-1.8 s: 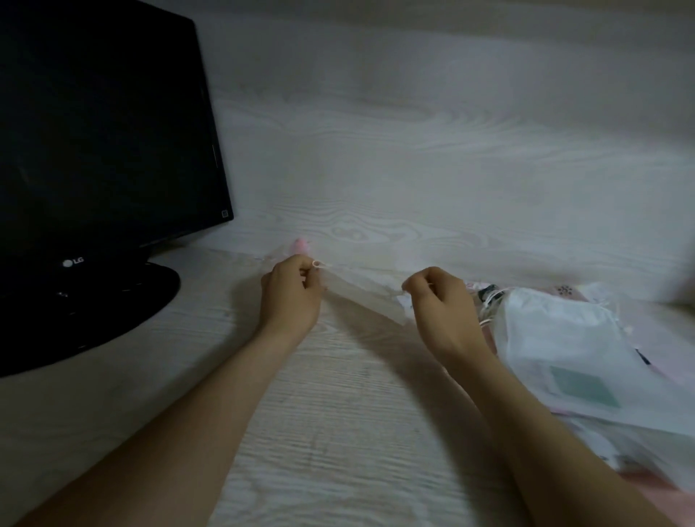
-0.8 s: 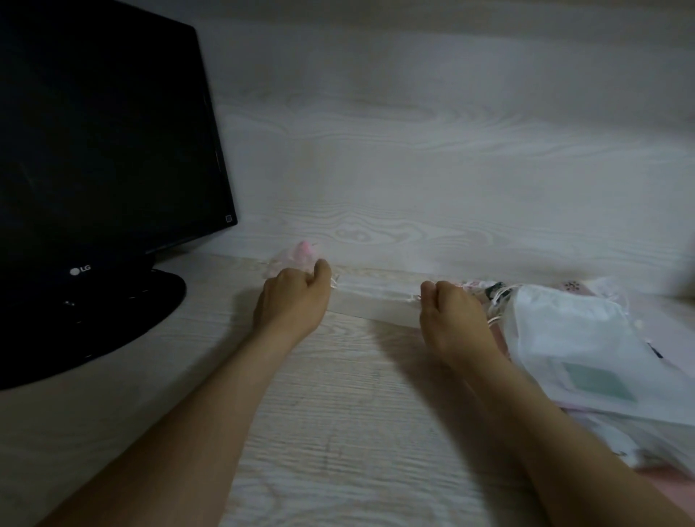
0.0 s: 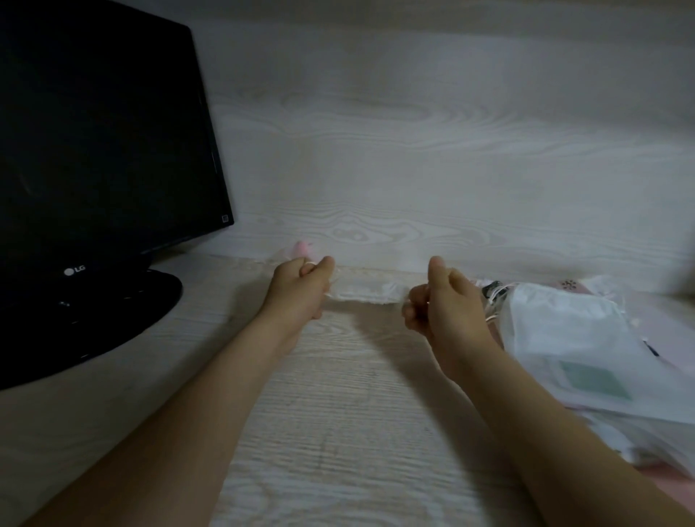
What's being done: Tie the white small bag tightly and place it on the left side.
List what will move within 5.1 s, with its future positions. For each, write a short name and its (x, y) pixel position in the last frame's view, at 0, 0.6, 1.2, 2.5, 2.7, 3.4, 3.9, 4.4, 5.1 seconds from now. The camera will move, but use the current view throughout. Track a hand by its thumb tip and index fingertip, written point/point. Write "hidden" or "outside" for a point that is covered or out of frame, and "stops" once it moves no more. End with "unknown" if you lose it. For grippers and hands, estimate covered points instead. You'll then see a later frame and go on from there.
small white drawstring bag with green label: (367, 287) (359, 301) (362, 302) (375, 327) (381, 329) (370, 339) (374, 330) (385, 315) (370, 320)
left hand: (330, 260)/(327, 272) (307, 266)/(299, 266) (318, 291)/(332, 286) (367, 288)/(367, 255) (369, 286)/(374, 255) (372, 289)/(384, 255) (375, 297)/(376, 269) (379, 301)/(386, 282) (360, 269)/(364, 286)
right hand: (438, 257)/(429, 279) (412, 276)/(427, 279) (378, 321)/(372, 311) (407, 301)/(400, 293) (407, 280)/(399, 270) (392, 283)/(376, 279) (399, 297)/(383, 280) (403, 290)/(394, 286) (389, 277)/(388, 287)

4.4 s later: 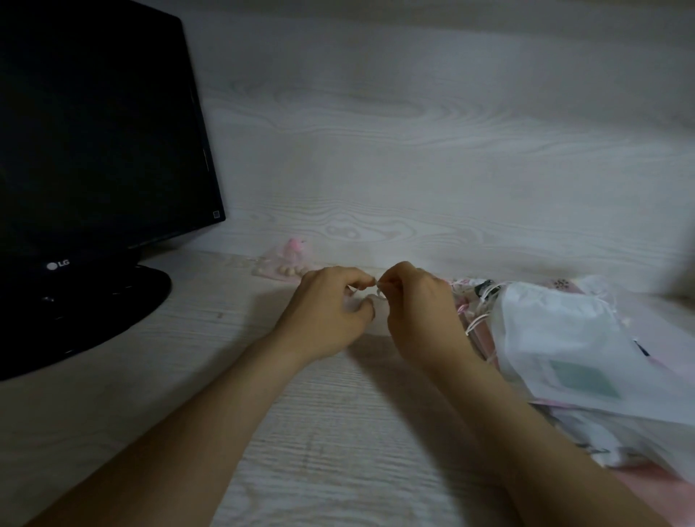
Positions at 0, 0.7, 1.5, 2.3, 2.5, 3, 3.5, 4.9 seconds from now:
small white drawstring bag with green label: (376, 313) (360, 318) (364, 316) (365, 316) (370, 322) (361, 320) (365, 321) (360, 328)
left hand: (370, 298)/(377, 279) (351, 266)/(354, 284) (355, 259)/(361, 286) (329, 276)/(340, 298) (358, 275)/(339, 307) (344, 298)/(324, 316) (371, 313)/(355, 336) (358, 264)/(359, 287)
right hand: (394, 288)/(385, 284) (380, 275)/(379, 285) (395, 273)/(393, 299) (399, 300)/(375, 298) (385, 292)/(367, 305) (374, 295)/(366, 317) (371, 298)/(390, 326) (372, 297)/(383, 311)

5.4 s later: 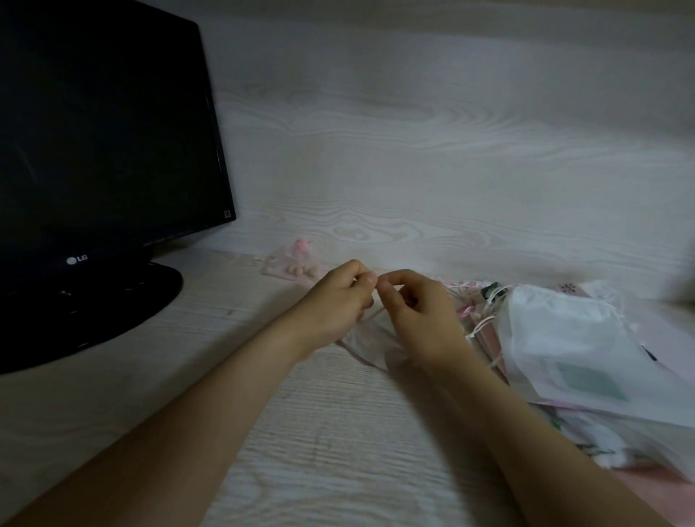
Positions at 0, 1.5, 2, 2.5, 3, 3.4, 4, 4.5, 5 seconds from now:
small white drawstring bag with green label: (375, 337) (376, 343) (367, 339) (370, 328) (379, 325) (388, 326) (385, 316) (380, 323) (375, 317)
left hand: (371, 273)/(371, 293) (369, 318)/(379, 328) (372, 299)/(379, 313) (371, 315)/(379, 313) (366, 302)/(365, 300) (385, 310)/(379, 298) (355, 282)/(349, 306) (347, 287)/(332, 308) (342, 294)/(323, 310)
right hand: (381, 284)/(374, 292) (399, 282)/(391, 268) (365, 314)/(368, 296) (395, 309)/(374, 302) (376, 299)/(373, 309) (386, 301)/(383, 313) (391, 289)/(388, 301) (384, 294)/(381, 299) (401, 312)/(396, 319)

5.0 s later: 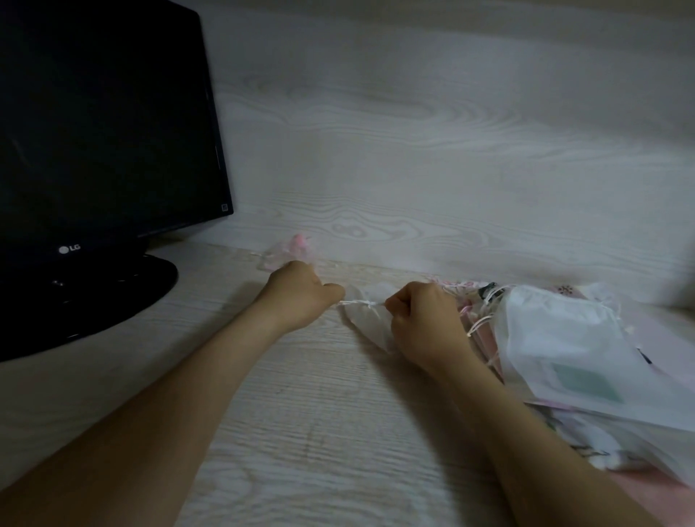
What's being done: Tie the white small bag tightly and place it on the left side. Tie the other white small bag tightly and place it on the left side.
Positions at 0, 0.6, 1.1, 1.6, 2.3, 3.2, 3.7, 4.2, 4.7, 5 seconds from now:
small white drawstring bag with green label: (371, 314) (371, 291) (358, 273) (318, 271) (275, 267) (260, 263) stops
small white drawstring bag with green label: (572, 353) (572, 353) (572, 353) (572, 353) (572, 353) (572, 353) (552, 363) (385, 291) (369, 286) (367, 279)
left hand: (339, 290)/(319, 306) (344, 297)/(348, 250) (334, 275)/(341, 250) (284, 239)/(287, 236) (317, 297)/(286, 283) (384, 332)/(396, 335) (387, 328)/(401, 326) (363, 301)/(358, 246) (334, 289)/(337, 278) (334, 284)/(331, 284)
right hand: (397, 309)/(393, 316) (407, 290)/(397, 277) (400, 246)/(391, 247) (357, 302)/(354, 269) (346, 323)/(339, 297) (426, 305)/(425, 289) (478, 319)/(480, 297) (419, 301)/(390, 238) (409, 297)/(401, 284) (411, 266)/(404, 269)

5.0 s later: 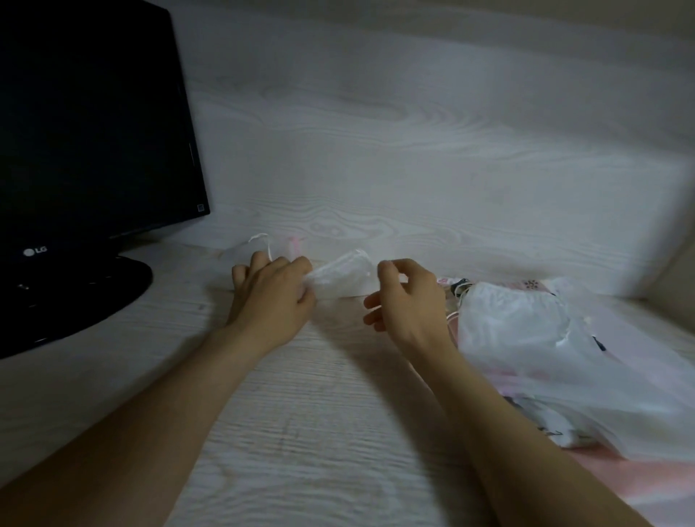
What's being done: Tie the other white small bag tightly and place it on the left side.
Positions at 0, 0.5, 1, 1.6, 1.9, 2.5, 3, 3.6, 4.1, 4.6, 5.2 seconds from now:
small white drawstring bag with green label: (342, 277) (339, 280) (337, 278) (337, 284) (336, 290) (340, 290) (336, 296) (347, 302) (351, 305) (352, 311) (351, 317)
left hand: (311, 283)/(308, 283) (312, 283)/(299, 279) (280, 282)/(294, 281) (282, 261)/(277, 296) (270, 258)/(287, 279) (256, 252)/(277, 259) (280, 250)/(296, 248) (337, 294)/(326, 248) (335, 324)/(336, 290) (339, 319)/(352, 246) (348, 311)/(351, 236)
right hand: (384, 264)/(378, 267) (378, 285)/(373, 297) (384, 283)/(390, 294) (424, 266)/(409, 275) (409, 255)/(400, 277) (430, 283)/(421, 281) (407, 288)/(405, 266) (372, 295)/(388, 322) (350, 322)/(389, 331) (378, 272)/(370, 288) (356, 301)/(387, 269)

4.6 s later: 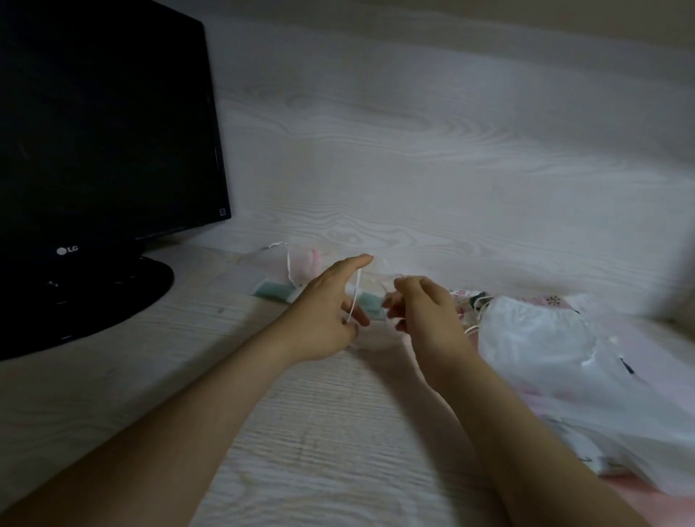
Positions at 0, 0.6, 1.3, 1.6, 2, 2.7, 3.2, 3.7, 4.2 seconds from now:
small white drawstring bag with green label: (371, 321) (370, 327) (371, 333) (370, 320) (383, 325) (377, 345) (359, 341) (362, 338) (368, 315)
left hand: (357, 328)/(372, 255) (366, 320)/(372, 245) (369, 313)/(379, 251) (365, 293)/(371, 300) (371, 316)/(369, 330) (377, 311)/(375, 340) (364, 306)/(370, 324) (351, 311)/(364, 316) (353, 303)/(359, 302)
right hand: (399, 283)/(389, 298) (376, 311)/(406, 279) (379, 290)/(367, 301) (389, 293)/(379, 294) (421, 284)/(398, 287) (395, 303)/(384, 281) (350, 314)/(358, 289) (365, 318)/(354, 311) (376, 294)/(365, 304)

